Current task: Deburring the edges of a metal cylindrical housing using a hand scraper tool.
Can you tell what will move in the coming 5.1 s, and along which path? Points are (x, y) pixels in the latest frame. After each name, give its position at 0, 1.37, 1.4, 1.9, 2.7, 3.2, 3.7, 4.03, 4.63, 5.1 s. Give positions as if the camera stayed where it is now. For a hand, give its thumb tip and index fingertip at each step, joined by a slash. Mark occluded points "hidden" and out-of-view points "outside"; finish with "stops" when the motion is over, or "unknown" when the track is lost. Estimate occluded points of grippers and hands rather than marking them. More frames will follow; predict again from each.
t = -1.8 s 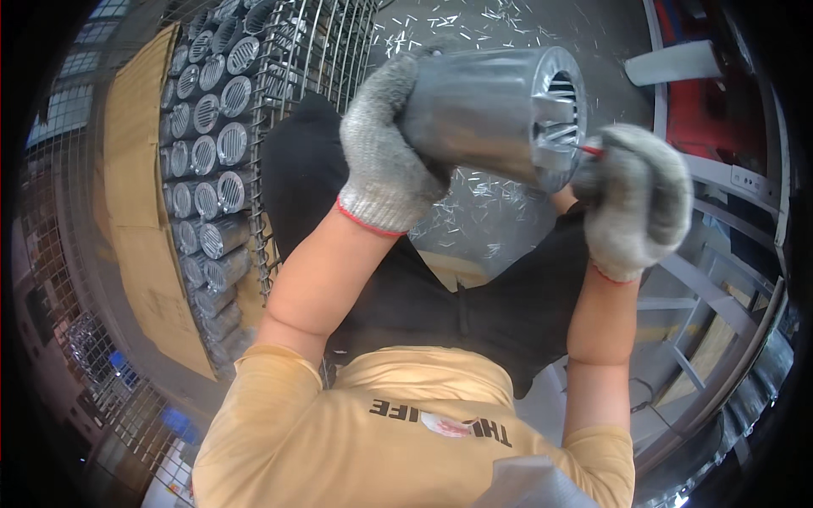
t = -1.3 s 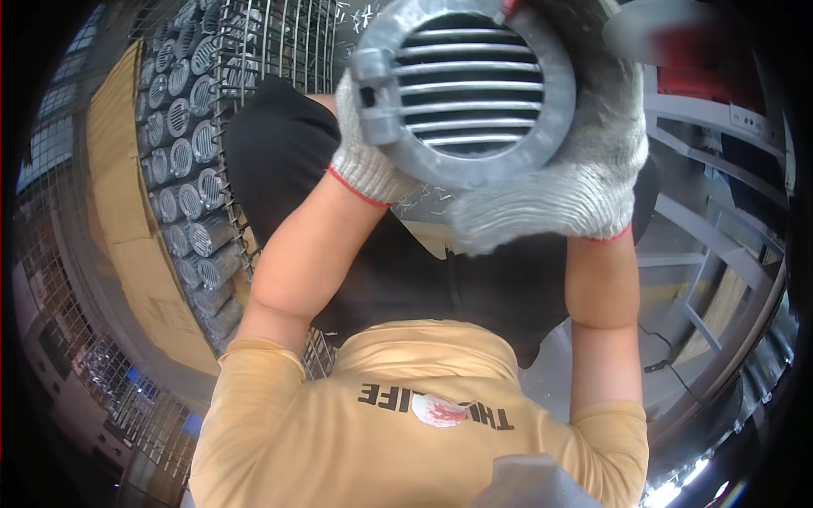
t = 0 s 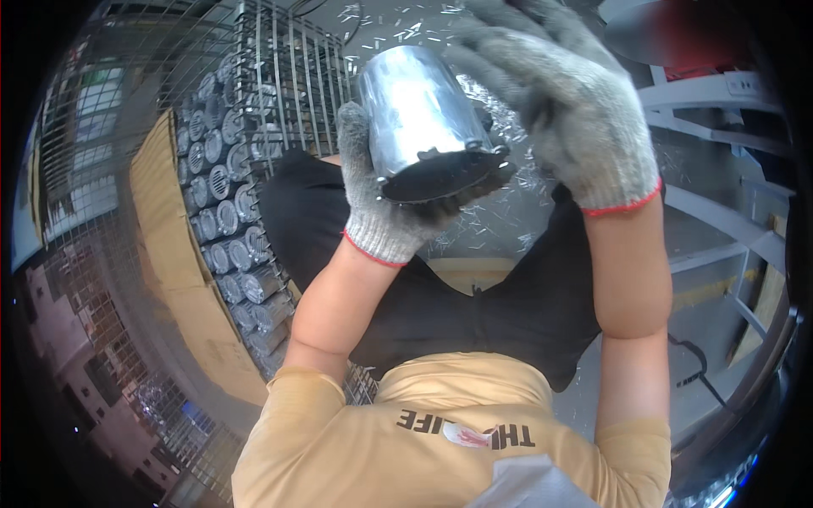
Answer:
slotted metal cylindrical housing: (426, 123) (340, 122) (339, 122) (342, 122) (320, 126) (306, 123) (295, 129) (355, 117) (322, 125) (325, 151)
red-handled scraper: hidden (460, 103) (452, 104) (351, 114) (339, 117) (328, 114) hidden hidden hidden hidden
left hand: (340, 112)/(451, 98) (291, 152)/(350, 94) (296, 152)/(348, 95) (277, 147)/(337, 88) (271, 150)/(347, 92) (277, 147)/(362, 96) (282, 144)/(370, 95) (268, 157)/(358, 89) (346, 135)/(341, 93) (314, 214)/(323, 89)
right hand: (519, 30)/outside (531, 101)/(519, 63) (521, 105)/(511, 63) (418, 177)/(398, 123) (353, 137)/(332, 82) (405, 141)/(388, 98) (487, 209)/(477, 182) (408, 141)/(397, 120) (408, 120)/(392, 95) (548, 79)/(540, 61)

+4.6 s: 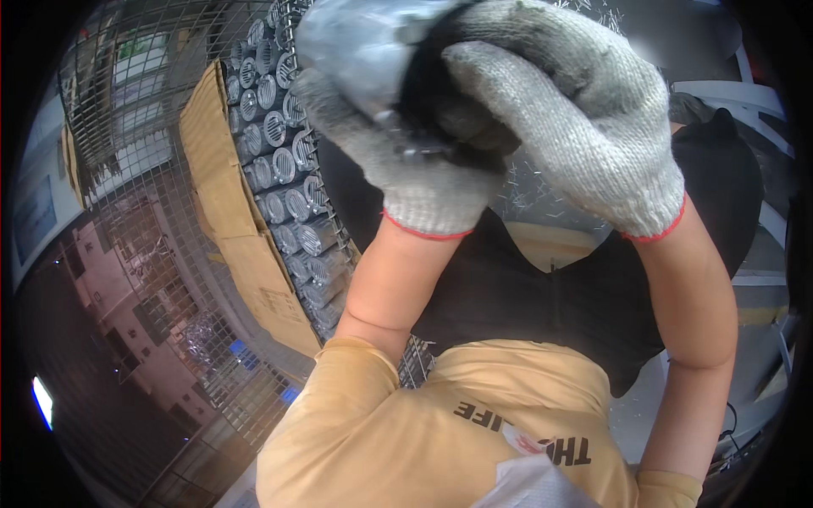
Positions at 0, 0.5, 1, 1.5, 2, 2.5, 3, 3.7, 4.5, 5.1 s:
slotted metal cylindrical housing: (387, 66) (396, 94) (308, 55) (307, 70) (348, 71) (347, 72) (342, 74) (370, 51) (334, 74) (348, 79)
long thin metal file: hidden hidden hidden hidden outside (453, 61) (357, 62) (431, 87) (470, 105) (451, 72)
left hand: (417, 80)/(411, 27) (378, 192)/(389, 2) (190, 199)/(232, 46) (267, 109)/(333, 19) (267, 127)/(340, 25) (287, 119)/(356, 40) (294, 104)/(379, 23) (313, 83)/(406, 13) (253, 144)/(336, 34) (231, 150)/(323, 35)
right hand: (508, 62)/(484, 30) (654, 43)/(643, 21) (651, 109)/(639, 69) (632, 60)/(614, 22) (617, 28)/(596, 0) (549, 100)/(544, 37) (469, 134)/(419, 83) (474, 150)/(445, 85) (653, 120)/(625, 95) (585, 125)/(566, 81)

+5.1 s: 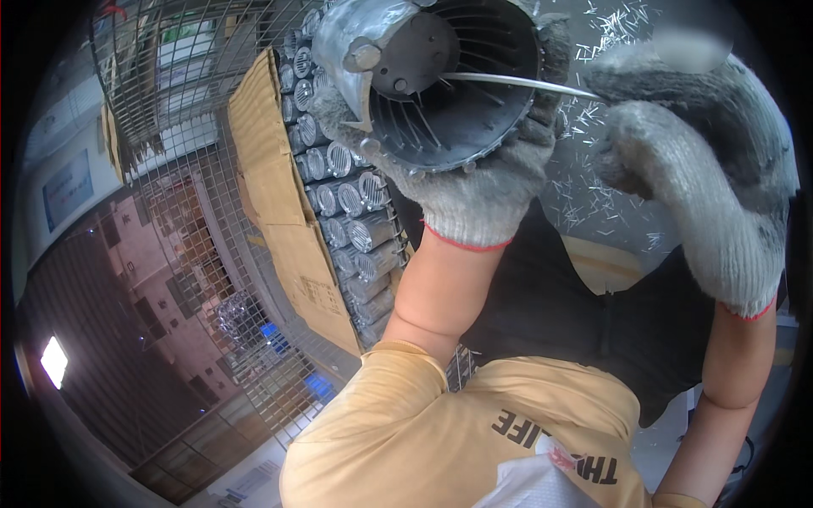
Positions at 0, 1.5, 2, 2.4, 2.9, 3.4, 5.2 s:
slotted metal cylindrical housing: (432, 79) (633, 82) hidden hidden hidden hidden hidden
slotted metal cylindrical housing: hidden hidden hidden hidden (425, 340) (425, 345) outside
left hand: (298, 142)/(402, 29) (641, 130)/(580, 6) (354, 102)/(288, 65) (331, 233)/(317, 226) (415, 328)/(391, 322) (426, 353)/(415, 334) (683, 267)/(543, 84)
right hand: (662, 157)/(644, 107) (630, 176)/(670, 12) unknown

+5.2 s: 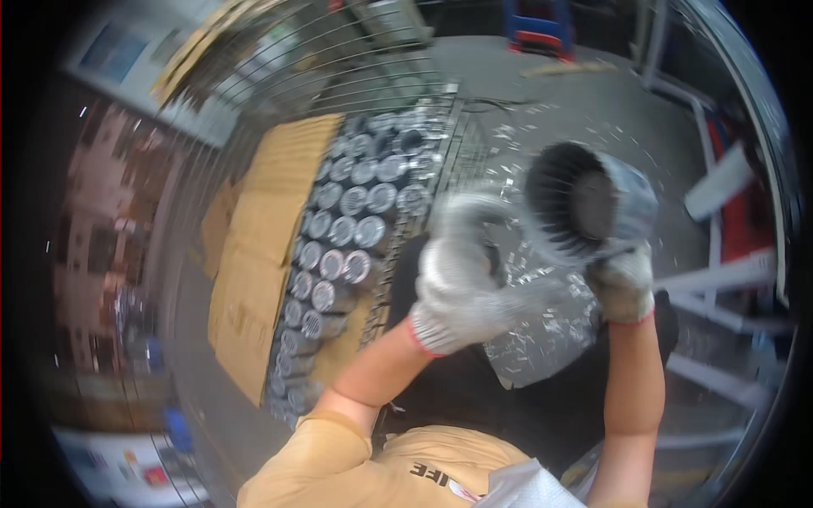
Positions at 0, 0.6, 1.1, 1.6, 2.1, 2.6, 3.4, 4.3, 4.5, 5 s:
red-handled scraper: hidden (690, 238) (643, 232) (625, 240) (628, 225) (629, 230) (609, 250) (619, 229) (615, 240) (605, 270)
slotted metal cylindrical housing: (588, 203) (516, 243) (525, 249) (540, 266) (538, 266) (530, 261) (521, 256) (578, 223) (596, 245) (560, 287)
left hand: (557, 282)/(526, 230) (442, 219)/(502, 201) (472, 228)/(529, 243) (484, 235)/(541, 250) (482, 234)/(539, 243) (468, 231)/(528, 240) (462, 231)/(506, 228) (520, 261)/(538, 244) (552, 278)/(558, 233) (486, 229)/(548, 235)
right hand: (580, 246)/(582, 211) (683, 242)/(657, 225) (672, 223)/(649, 214) (601, 231)/(595, 226) (623, 210)/(605, 215) (636, 218)/(616, 225) (588, 245)/(585, 239) (588, 270)/(625, 177) (574, 253)/(623, 182) (569, 297)/(585, 215)

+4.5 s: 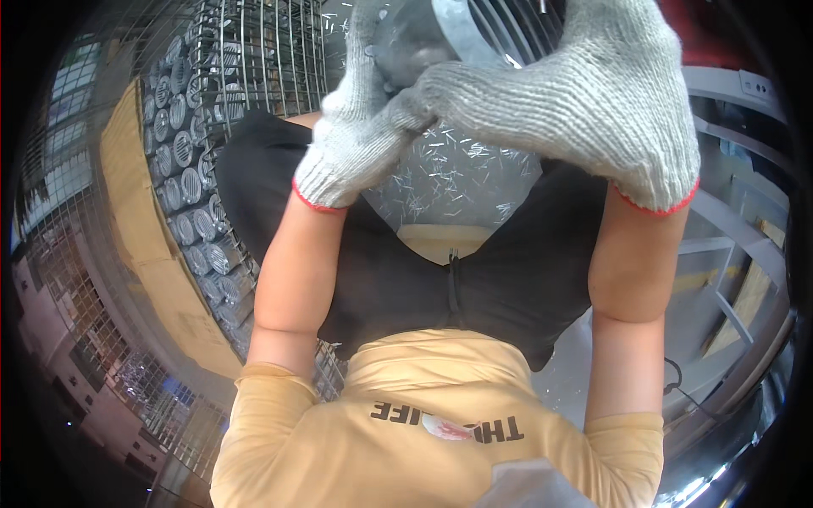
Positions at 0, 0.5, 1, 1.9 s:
red-handled scraper: outside (483, 75) (480, 20) (481, 55)
slotted metal cylindrical housing: (470, 36) (407, 139) (316, 141) (323, 152)
left hand: (424, 108)/(405, 43) (261, 105)/(372, 54) (205, 174)/(272, 66) (208, 179)/(279, 74)
right hand: (395, 65)/outside (409, 177)/outside (707, 22)/outside outside/(528, 20)

